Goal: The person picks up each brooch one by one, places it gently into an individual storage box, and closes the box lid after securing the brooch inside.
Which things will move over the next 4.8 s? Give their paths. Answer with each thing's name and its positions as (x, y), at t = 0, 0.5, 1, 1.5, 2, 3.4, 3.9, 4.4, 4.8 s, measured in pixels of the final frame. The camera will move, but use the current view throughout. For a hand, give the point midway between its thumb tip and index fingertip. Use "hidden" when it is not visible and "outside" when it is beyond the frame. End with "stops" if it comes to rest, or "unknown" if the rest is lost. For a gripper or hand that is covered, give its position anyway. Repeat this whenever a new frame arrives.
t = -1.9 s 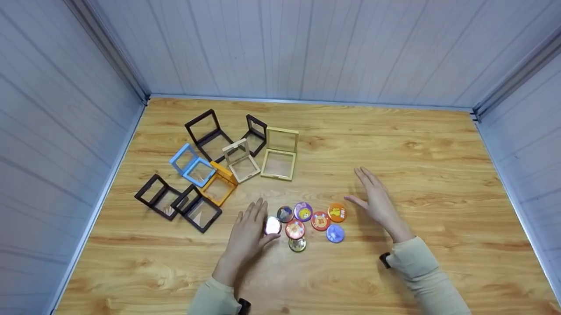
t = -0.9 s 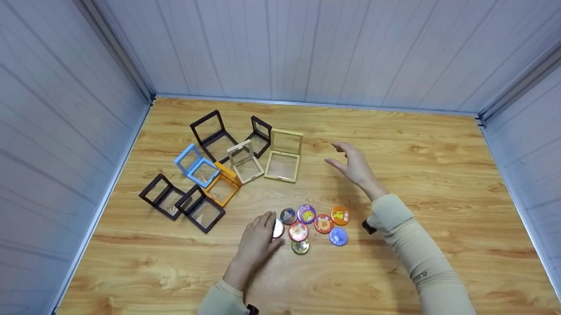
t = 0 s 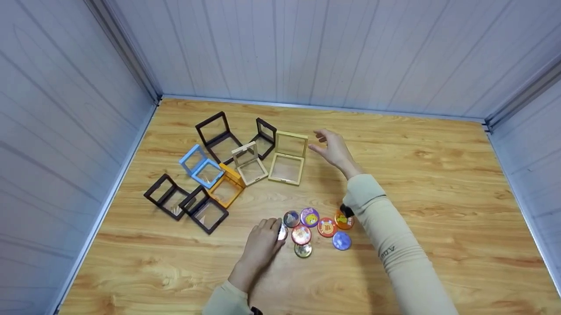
yellow hinged display box: (288, 158) (288, 158) (289, 158) (289, 160) (293, 161) (308, 171) (316, 176) (322, 178) (323, 178)
red brooch with blue striped design: (280, 231) (280, 231) (279, 232) (280, 229) (284, 223) (292, 199) (301, 190) (311, 188) (319, 187)
left hand: (280, 228) (280, 228) (278, 227) (279, 225) (283, 221) (292, 196) (300, 187) (310, 185) (318, 184)
right hand: (308, 137) (303, 135) (299, 136) (301, 137) (306, 140) (323, 152) (331, 156) (335, 157) (337, 158)

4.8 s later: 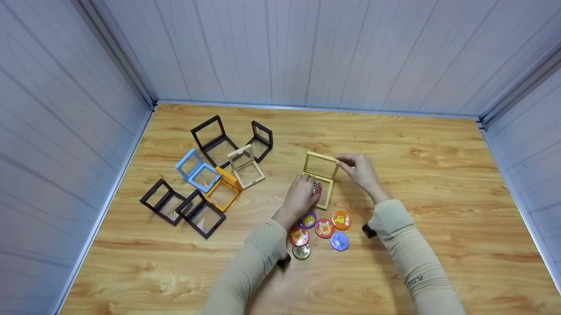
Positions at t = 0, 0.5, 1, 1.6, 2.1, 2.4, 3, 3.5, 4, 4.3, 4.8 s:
yellow hinged display box: (319, 179) (320, 179) (320, 179) (319, 180) (318, 180) (317, 180) (316, 182) (315, 188) stops
left hand: (314, 186) (316, 187) (317, 187) (312, 187) (300, 192) (297, 196) stops
right hand: (332, 158) (332, 158) (333, 158) (333, 158) (333, 159) (332, 159) (331, 165) (327, 181) (323, 197) (321, 202) (319, 204)

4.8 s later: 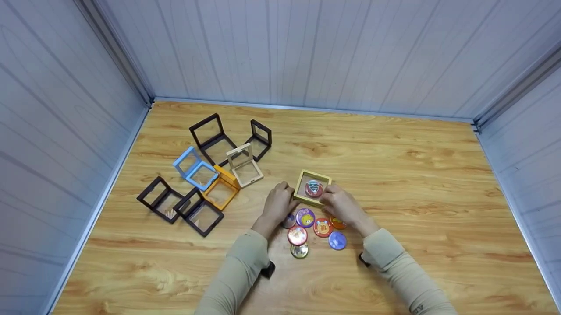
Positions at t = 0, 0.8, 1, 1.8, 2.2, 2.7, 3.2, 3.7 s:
yellow hinged display box: (313, 188) (314, 187) (317, 187) (333, 184) (340, 184) (349, 183) (360, 181) (367, 179)
red brooch with blue striped design: (314, 188) (315, 187) (317, 187) (334, 184) (340, 184) (350, 184) (360, 181) (367, 180)
beige hinged display box: (245, 165) (245, 165) (245, 165) (245, 165) (245, 165) (245, 165) (247, 165) (256, 158)
left hand: (294, 196) (289, 191) (285, 187) (253, 156) (237, 150) (232, 152) (234, 150) (243, 141)
right hand: (317, 204) (315, 201) (319, 200) (336, 196) (343, 197) (355, 195) (365, 192) (372, 190)

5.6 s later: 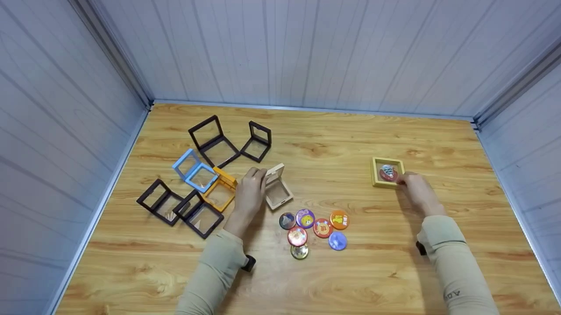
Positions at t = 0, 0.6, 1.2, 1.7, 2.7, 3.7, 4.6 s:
orange round brooch: (339, 220) (339, 220) (339, 220) (339, 220) (339, 220) (339, 219) (318, 205)
right hand: (394, 182) (396, 182) (380, 186) (359, 200) (338, 217) (334, 219) (313, 203)

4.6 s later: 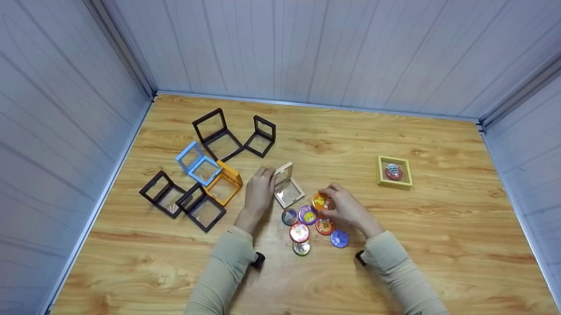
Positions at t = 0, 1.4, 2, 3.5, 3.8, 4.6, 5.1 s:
orange round brooch: (321, 202) (290, 191) stops
left hand: (274, 171) (274, 171) (274, 171) (274, 172) (276, 175) (282, 194) (285, 201)
right hand: (316, 200) (285, 189) (282, 190) (297, 194) stops

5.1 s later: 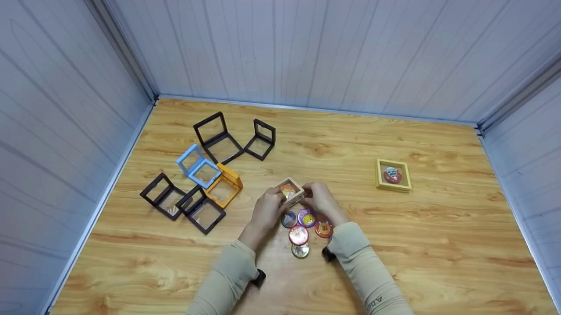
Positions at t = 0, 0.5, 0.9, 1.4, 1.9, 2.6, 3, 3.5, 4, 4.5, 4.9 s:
beige hinged display box: (289, 192) (288, 193) (288, 193) (288, 193) (287, 193) (301, 192) (315, 190) (326, 188) (332, 188) (338, 186) (343, 184)
orange round brooch: (288, 192) (288, 192) (288, 192) (288, 192) (287, 192) (301, 191) (315, 189) (326, 188) (332, 187) (338, 185) (343, 183)
left hand: (284, 203) (283, 204) (281, 204) (284, 201) (274, 190) (268, 160) (259, 136) (263, 128) (266, 127) (266, 131) (266, 134)
right hand: (297, 196) (296, 195) (296, 194) (296, 193) (296, 196) (309, 195) (322, 194) (333, 194) (338, 193) (345, 192) (350, 189)

